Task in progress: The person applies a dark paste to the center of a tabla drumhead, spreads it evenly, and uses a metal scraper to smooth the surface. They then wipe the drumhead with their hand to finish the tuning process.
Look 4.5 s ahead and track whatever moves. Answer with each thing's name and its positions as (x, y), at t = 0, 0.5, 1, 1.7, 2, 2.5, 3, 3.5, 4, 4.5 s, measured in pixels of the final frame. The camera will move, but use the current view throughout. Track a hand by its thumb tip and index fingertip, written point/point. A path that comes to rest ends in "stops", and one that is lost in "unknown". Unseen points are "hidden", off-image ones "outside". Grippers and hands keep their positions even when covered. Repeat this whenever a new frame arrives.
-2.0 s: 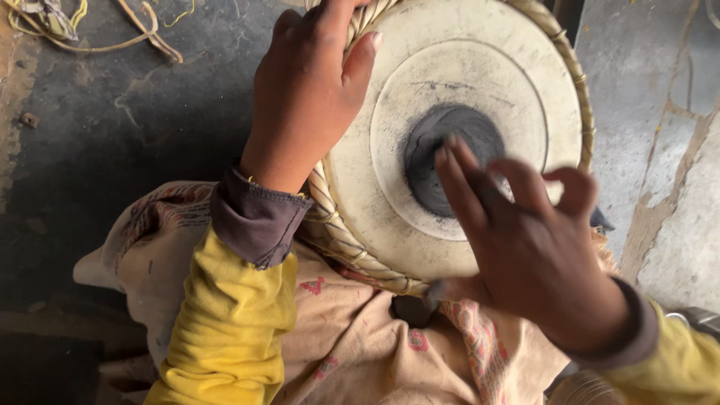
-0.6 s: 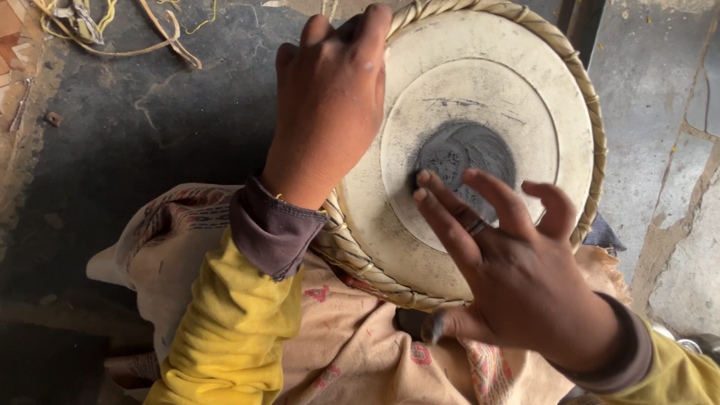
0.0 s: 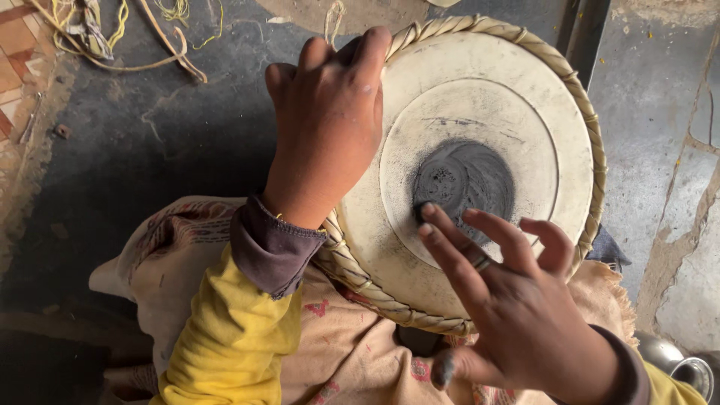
left hand: (375, 73)/(385, 38) (360, 79)/(380, 47) (355, 78)/(379, 45) (361, 77)/(384, 38) (359, 79)/(382, 39) (356, 75)/(377, 37) (355, 79)/(379, 35) (355, 81)/(376, 36) (354, 84)/(380, 42) (387, 54)/(348, 19)
right hand: (430, 354)/(433, 221) (430, 308)/(460, 188) (421, 296)/(470, 179) (418, 315)/(463, 185) (413, 339)/(431, 198) (419, 342)/(444, 200) (414, 304)/(462, 183) (405, 344)/(424, 209) (430, 293)/(476, 182) (472, 271)/(499, 188)

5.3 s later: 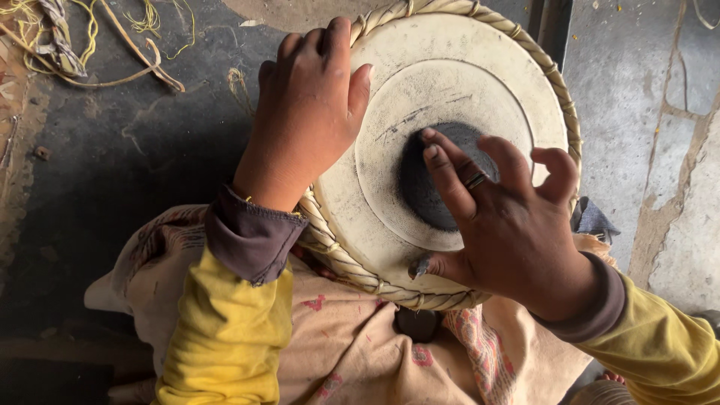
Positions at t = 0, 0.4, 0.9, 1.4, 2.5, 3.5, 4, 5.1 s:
left hand: (365, 73)/(344, 24) (367, 67)/(339, 27) (368, 68)/(343, 31) (366, 58)/(338, 33) (362, 69)/(334, 32) (359, 67)/(331, 24) (358, 71)/(330, 28) (346, 66)/(327, 36)
right hand: (413, 261)/(435, 153) (417, 314)/(428, 182) (413, 269)/(457, 152) (415, 293)/(433, 168) (409, 274)/(463, 164) (411, 332)/(438, 194) (396, 257)/(450, 156) (409, 303)/(472, 224)

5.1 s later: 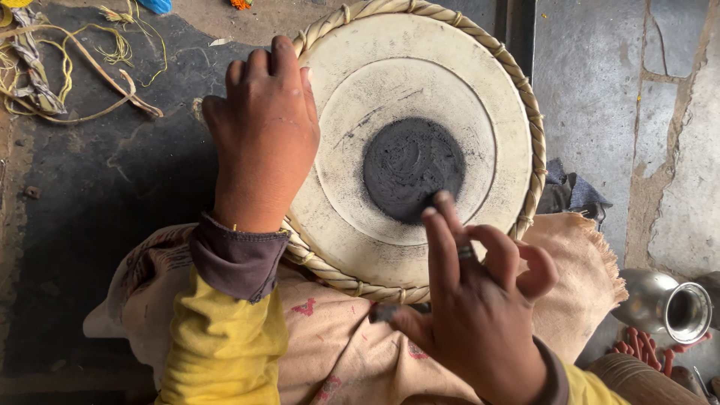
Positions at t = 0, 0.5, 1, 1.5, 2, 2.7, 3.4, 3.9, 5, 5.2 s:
tabla drum: (407, 152) (347, 148) stops
flexible metal scraper strip: hidden hidden (535, 309) outside (605, 348) outside (615, 382) (593, 375) (573, 285) (588, 293)
left hand: (304, 74)/(281, 48) (272, 63)/(268, 23) unknown
right hand: (391, 296)/(443, 212) (594, 315)/(647, 305) (538, 315)/(556, 306) (663, 383)/(664, 379) outside/(553, 390) outside (564, 367)/(556, 328) (559, 343)/(563, 320) (545, 315)/(526, 294) (573, 304)/(557, 298)

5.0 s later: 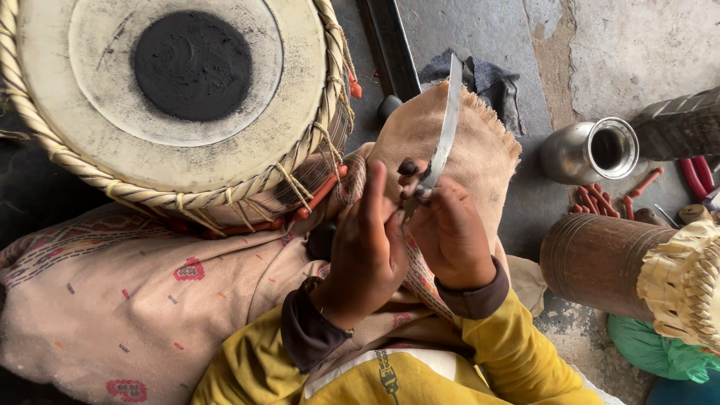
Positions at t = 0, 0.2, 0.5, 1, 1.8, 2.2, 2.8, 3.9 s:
flexible metal scraper strip: (444, 141) (463, 144) (446, 168) (428, 153) (322, 169) (245, 43) (231, 15) (270, 50)
left hand: (395, 217)/(372, 167) (395, 227)/(393, 192) (377, 224)/(373, 191) (363, 210)/(349, 169) (270, 216)/(263, 191) (166, 85)/(163, 44) (163, 66)/(159, 14) (191, 118)/(196, 77)
right hand: (439, 184)/(417, 171) (467, 164)/(449, 165) (543, 90)/(535, 87) (519, 74)/(517, 77) (398, 161)/(398, 146) (349, 72)/(319, 51) (359, 71)/(312, 35) (400, 100)/(361, 70)

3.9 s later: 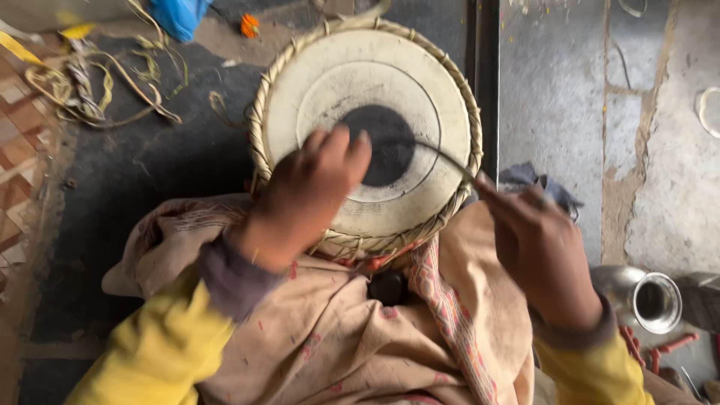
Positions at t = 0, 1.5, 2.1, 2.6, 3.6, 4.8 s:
flexible metal scraper strip: (416, 143) (416, 186) (399, 105) (386, 102) (384, 86) (411, 169)
left hand: (337, 168)/(355, 142) (336, 197)/(347, 179) (337, 148)/(338, 129) (319, 149)/(323, 129) (329, 127)/(329, 121) (350, 181)/(356, 163)
right hand: (500, 211)/(479, 180) (501, 225)/(476, 196) (486, 176)/(465, 154) (471, 167)/(444, 142) (469, 144)/(439, 122) (493, 198)/(469, 180)

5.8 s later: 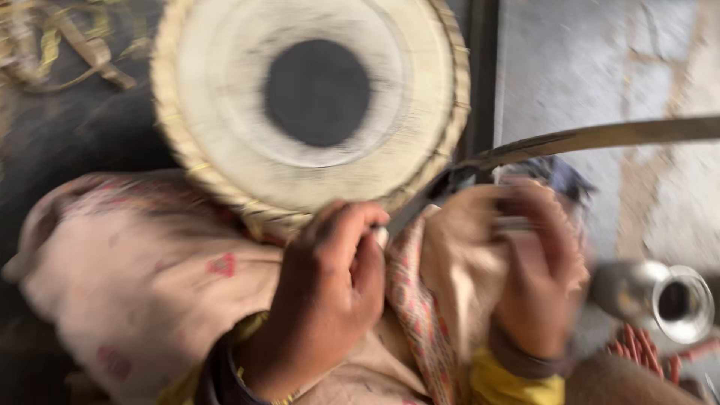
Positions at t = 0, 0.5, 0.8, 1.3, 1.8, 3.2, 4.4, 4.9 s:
flexible metal scraper strip: (529, 147) (586, 188) (621, 248) (640, 251) (530, 213) (519, 172) (513, 174) (514, 185)
left hand: (374, 234)/(379, 216) (443, 275)/(446, 261) (462, 293)/(484, 272) (464, 306)/(484, 282) (450, 293)/(453, 279) (449, 254)/(451, 240) stops
right hand: (522, 233)/(524, 199) (471, 274)/(466, 269) (517, 284)/(510, 283) (574, 272)/(554, 263) (573, 233)/(582, 234) (568, 197)/(567, 180) (561, 210)/(555, 190) (563, 199)/(564, 178)

